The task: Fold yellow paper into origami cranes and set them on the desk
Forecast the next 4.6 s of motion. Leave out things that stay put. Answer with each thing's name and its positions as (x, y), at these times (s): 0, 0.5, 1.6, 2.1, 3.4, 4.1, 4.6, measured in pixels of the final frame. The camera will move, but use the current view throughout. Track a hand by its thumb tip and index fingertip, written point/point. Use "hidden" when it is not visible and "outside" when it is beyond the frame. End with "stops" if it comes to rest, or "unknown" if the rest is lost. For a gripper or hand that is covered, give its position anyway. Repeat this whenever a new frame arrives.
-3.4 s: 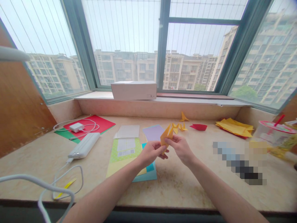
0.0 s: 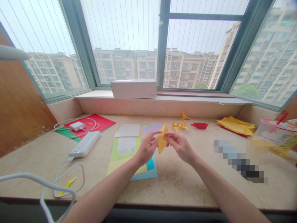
left hand: (160, 138)/(162, 133) (161, 138)/(162, 139) (162, 137)/(162, 132) (162, 138)/(161, 135) (161, 138)/(159, 132) (163, 139)/(162, 137) (160, 135)/(162, 131)

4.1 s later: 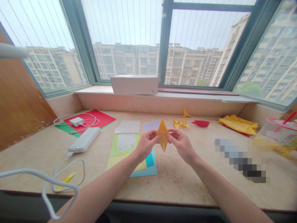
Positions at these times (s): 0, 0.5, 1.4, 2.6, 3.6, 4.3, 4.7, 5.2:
yellow folded origami paper: (163, 135) (163, 134) (161, 137) (164, 146) (163, 139) stops
left hand: (163, 136)/(162, 134) (160, 133)/(162, 129) (163, 136)/(162, 134) (168, 143)/(166, 143) (161, 139)/(160, 134) (160, 140)/(160, 138) (159, 139)/(154, 134) (158, 136)/(157, 138)
right hand: (167, 135)/(167, 132) (168, 135)/(170, 132) (164, 136)/(164, 133) (167, 133)/(165, 138) (163, 138)/(162, 134) (163, 141)/(163, 136) (165, 140)/(163, 138) (166, 138)/(165, 133)

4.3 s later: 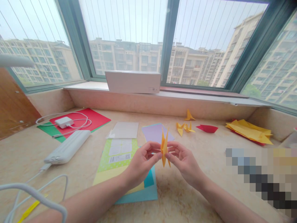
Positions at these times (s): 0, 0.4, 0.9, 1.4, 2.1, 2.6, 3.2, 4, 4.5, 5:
left hand: (163, 154)/(163, 149) (162, 152)/(155, 144) (160, 148)/(158, 149) (162, 152)/(161, 146) (159, 148)/(164, 144) (160, 148)/(165, 145) (162, 151)/(166, 148) (164, 157)/(166, 149) (166, 161)/(165, 146) (163, 157)/(161, 137)
right hand: (166, 154)/(165, 146) (169, 152)/(166, 150) (170, 150)/(169, 143) (170, 151)/(170, 143) (170, 149)/(168, 143) (171, 149)/(168, 144) (171, 149)/(169, 147) (168, 151)/(168, 149) (168, 152)/(166, 146) (172, 149)/(171, 148)

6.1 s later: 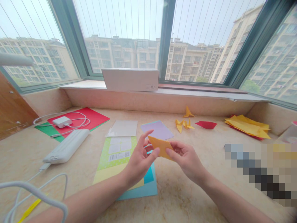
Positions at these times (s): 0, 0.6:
yellow folded origami paper: (162, 148) (165, 160)
left hand: (159, 149)/(153, 131) (163, 155)/(164, 155)

